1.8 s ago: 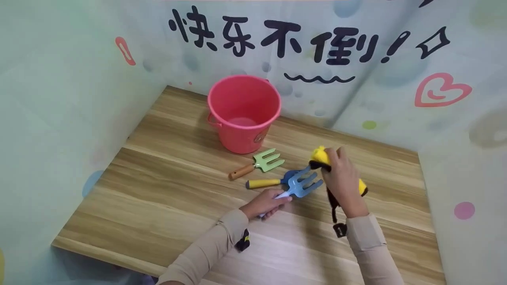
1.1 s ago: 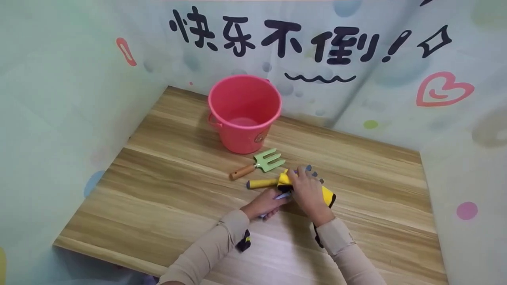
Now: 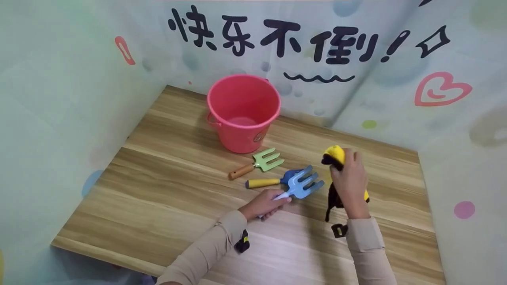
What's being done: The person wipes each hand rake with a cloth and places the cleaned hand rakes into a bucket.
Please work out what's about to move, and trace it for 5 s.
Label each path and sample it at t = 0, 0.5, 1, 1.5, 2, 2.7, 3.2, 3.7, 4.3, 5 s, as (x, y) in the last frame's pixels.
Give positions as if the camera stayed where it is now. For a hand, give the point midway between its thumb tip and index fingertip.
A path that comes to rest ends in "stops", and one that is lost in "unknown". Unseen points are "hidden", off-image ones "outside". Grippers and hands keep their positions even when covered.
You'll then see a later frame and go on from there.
light blue hand rake: (292, 191) (293, 194) (294, 197) (294, 195) (293, 195) (293, 191) (281, 151) (237, 109) (241, 120) (230, 120)
yellow and black cloth: (342, 174) (315, 197) (304, 203) (324, 195) (335, 185) (341, 203) stops
left hand: (285, 198) (285, 201) (286, 200) (287, 200) (286, 200) (286, 196) (276, 157) (235, 105) (239, 107) (254, 156)
right hand: (334, 153) (315, 173) (309, 187) (321, 173) (324, 163) (349, 186) stops

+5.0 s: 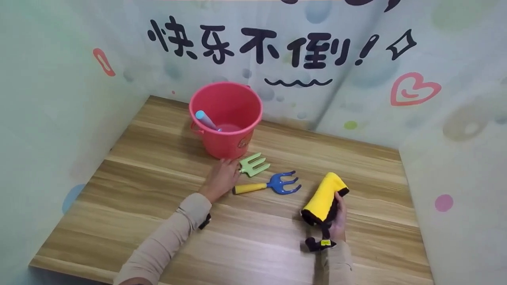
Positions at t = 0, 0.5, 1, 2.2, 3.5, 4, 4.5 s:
green hand rake with wooden handle: (243, 169) (242, 166) (266, 174) (274, 188) (277, 192) (276, 191) (277, 187)
yellow and black cloth: (326, 199) (325, 200) (324, 201) (294, 200) (324, 194) (301, 197) (299, 206)
left hand: (239, 162) (236, 164) (263, 174) (276, 189) (276, 195) stops
right hand: (331, 184) (330, 184) (330, 184) (288, 178) (315, 170) (286, 177) (284, 188)

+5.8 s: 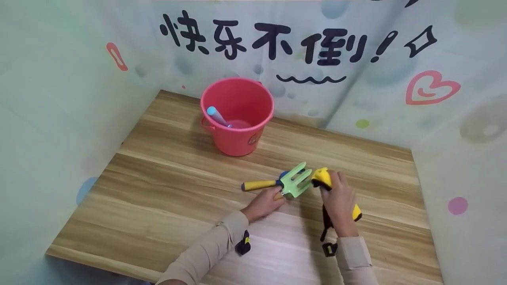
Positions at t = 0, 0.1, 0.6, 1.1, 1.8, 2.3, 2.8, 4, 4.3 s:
yellow and black cloth: (335, 196) (324, 198) (307, 203) (319, 194) (336, 191) (310, 202) (314, 199) (304, 196) (302, 194)
right hand: (321, 173) (310, 176) (293, 183) (305, 174) (326, 167) (297, 181) (300, 177) (288, 178) (287, 176)

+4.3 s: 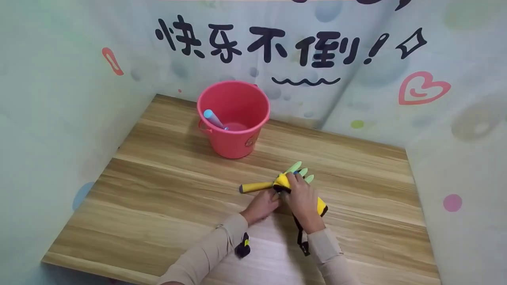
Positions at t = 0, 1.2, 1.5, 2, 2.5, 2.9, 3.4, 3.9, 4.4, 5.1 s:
yellow and black cloth: (299, 195) (311, 180) (302, 190) (303, 187) (312, 181) (317, 178) (315, 182) (294, 193) (302, 187) (327, 182)
right hand: (284, 177) (298, 160) (284, 173) (289, 169) (299, 162) (307, 158) (308, 162) (287, 174) (296, 168) (329, 161)

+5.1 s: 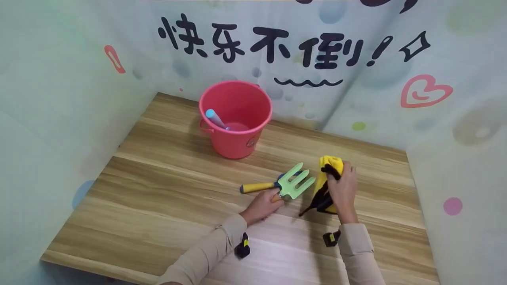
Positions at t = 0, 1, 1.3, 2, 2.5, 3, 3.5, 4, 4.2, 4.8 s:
yellow and black cloth: (328, 184) (295, 217) (300, 215) (313, 207) (320, 202) (302, 215) (302, 217) (309, 209) (312, 206) (307, 205)
right hand: (330, 163) (295, 197) (301, 195) (320, 189) (327, 188) (307, 200) (304, 201) (312, 195) stops

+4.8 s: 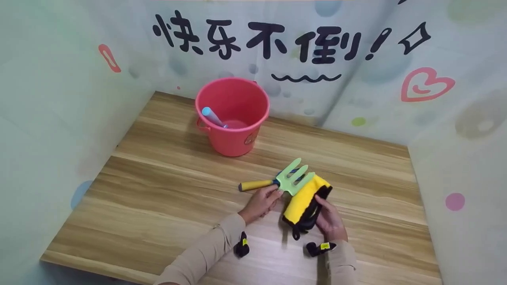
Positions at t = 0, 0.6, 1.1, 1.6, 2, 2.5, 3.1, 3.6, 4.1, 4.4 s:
green hand rake with wooden handle: (283, 188) (285, 190) (287, 193) (288, 195) (289, 195) (289, 195) (287, 190) (288, 194) stops
yellow and black cloth: (307, 203) (293, 212) (297, 210) (303, 204) (306, 203) (314, 199) (302, 210) (304, 212) (308, 207) (312, 203)
right hand: (313, 188) (295, 194) (300, 191) (309, 188) (312, 187) (323, 186) (303, 189) (304, 191) (313, 188) (319, 186)

